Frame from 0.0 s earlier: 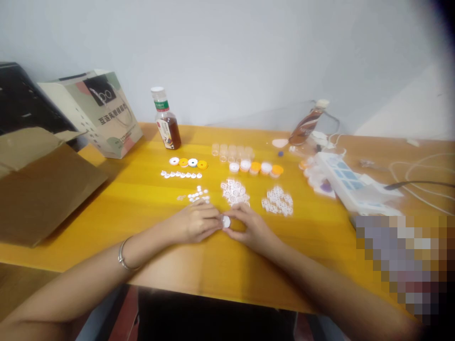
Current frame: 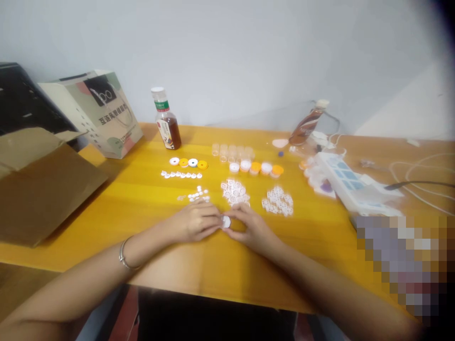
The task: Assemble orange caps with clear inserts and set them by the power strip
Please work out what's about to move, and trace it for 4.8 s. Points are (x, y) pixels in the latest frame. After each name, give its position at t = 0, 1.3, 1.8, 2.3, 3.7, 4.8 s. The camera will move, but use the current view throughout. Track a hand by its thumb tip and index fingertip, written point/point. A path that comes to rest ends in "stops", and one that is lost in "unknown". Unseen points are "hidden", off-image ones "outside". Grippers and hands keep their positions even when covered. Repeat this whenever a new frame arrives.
white round base: (225, 222) (227, 214) (228, 213) (228, 214) (227, 216) (239, 206)
orange and white cap: (245, 166) (245, 166) (245, 166) (245, 166) (247, 167) (226, 198)
left hand: (218, 227)/(223, 225) (218, 214)/(223, 211) (221, 219)/(227, 217) (240, 169)/(244, 167) (244, 170)/(243, 170) (221, 200)/(228, 190)
right hand: (226, 227)/(222, 218) (227, 222)/(228, 207) (227, 221)/(228, 207) (227, 223)/(229, 207) (228, 225)/(228, 209) (237, 215)/(239, 198)

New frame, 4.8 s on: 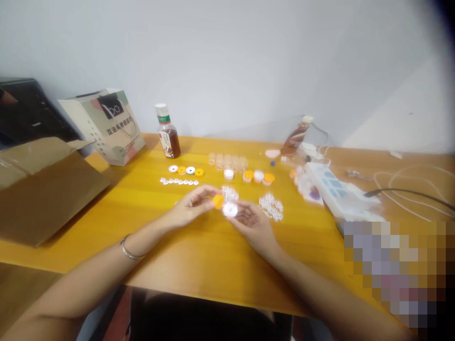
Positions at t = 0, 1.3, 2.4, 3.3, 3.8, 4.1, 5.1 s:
white round base: (230, 209) (227, 218) (221, 220) hidden hidden hidden hidden
orange and white cap: (219, 202) (224, 215) (220, 215) (220, 229) stops
small clear insert: hidden hidden hidden hidden (249, 199) (232, 204) (230, 204)
left hand: (214, 204)/(221, 195) (225, 222)/(229, 207) (221, 224)/(227, 211) (222, 236)/(225, 226) (224, 220)/(225, 215) (223, 214)/(229, 212) (219, 205)/(219, 204)
right hand: (229, 217)/(231, 203) (227, 221)/(227, 211) (224, 222)/(222, 212) (253, 208)/(265, 210) (247, 200)/(254, 207) (230, 201)/(231, 208) (230, 202)/(236, 203)

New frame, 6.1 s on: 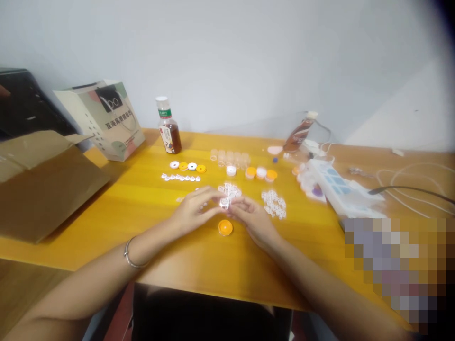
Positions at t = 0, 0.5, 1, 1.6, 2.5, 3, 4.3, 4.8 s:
left hand: (222, 209)/(226, 197) (221, 210)/(224, 199) (221, 211)/(219, 207) (222, 207)/(223, 203) (222, 203)/(223, 201) (218, 201)/(225, 195) (221, 199)/(220, 199) (224, 202)/(223, 202)
right hand: (230, 206)/(232, 203) (228, 210)/(229, 207) (226, 210)/(228, 210) (227, 208)/(228, 210) (229, 208)/(229, 208) (235, 200)/(238, 194) (230, 206)/(234, 193) (229, 207)/(231, 200)

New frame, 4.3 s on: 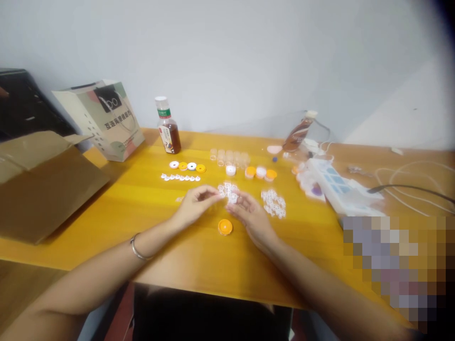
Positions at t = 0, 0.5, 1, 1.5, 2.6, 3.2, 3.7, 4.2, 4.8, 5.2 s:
orange and white cap: (225, 227) (225, 227) (225, 227) (225, 227) (225, 227) (225, 227) (225, 221) (224, 220) (226, 221) (225, 216)
small clear insert: (232, 198) (229, 202) (227, 204) (225, 204) (225, 205) (224, 202) (223, 212) stops
small translucent white insert: (222, 195) (224, 200) (224, 202) (223, 203) (224, 201) (222, 199) (223, 210) stops
left hand: (221, 198)/(220, 198) (224, 201)/(223, 202) (221, 208)/(230, 196) (221, 208)/(230, 198) (224, 203)/(228, 197) (223, 198)/(223, 196) (224, 212)/(227, 210) (226, 216)/(226, 216) (227, 218)/(226, 219) (226, 212)/(224, 211)
right hand: (230, 205)/(234, 193) (229, 206)/(231, 200) (228, 206)/(229, 203) (225, 210)/(225, 202) (227, 206)/(229, 205) (227, 206)/(227, 207) (220, 228)/(227, 219) (219, 226)/(224, 216) (220, 227)/(223, 216) (219, 223)/(223, 214)

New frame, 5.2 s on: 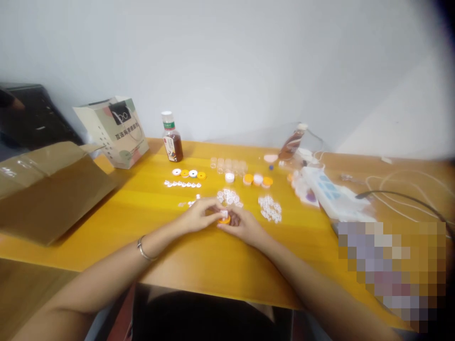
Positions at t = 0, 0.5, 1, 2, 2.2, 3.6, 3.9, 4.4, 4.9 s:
orange and white cap: (225, 220) (225, 211) stops
clear plastic dome cover: (214, 163) (214, 163) (213, 161) (224, 201) (224, 201) (224, 204) stops
left hand: (225, 215)/(224, 214) (215, 177)/(214, 166) (215, 162)/(213, 157) (224, 207)/(225, 196) (224, 206)/(225, 196) (224, 207)/(224, 197) (222, 208)/(227, 197) (223, 208)/(225, 199) (224, 210)/(228, 195)
right hand: (219, 226)/(223, 218) (221, 218)/(221, 208) (223, 214)/(224, 211) (222, 215)/(222, 211) (222, 214)/(221, 211) (221, 215)/(222, 213) (224, 216)/(224, 220) stops

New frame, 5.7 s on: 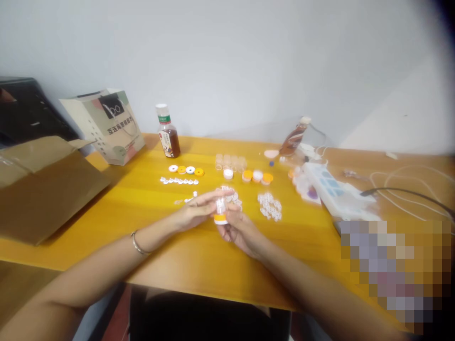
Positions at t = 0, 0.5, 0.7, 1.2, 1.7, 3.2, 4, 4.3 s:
orange and white cap: (220, 218) (222, 214) (221, 215) (221, 213) (222, 213) (221, 218) (224, 209) (224, 216)
left hand: (218, 206)/(232, 192) (216, 198)/(222, 182) (217, 200)/(222, 182) (217, 199)/(221, 184) (216, 200)/(223, 187) (222, 209)/(227, 208) (224, 209)/(223, 206) (223, 216)/(232, 213)

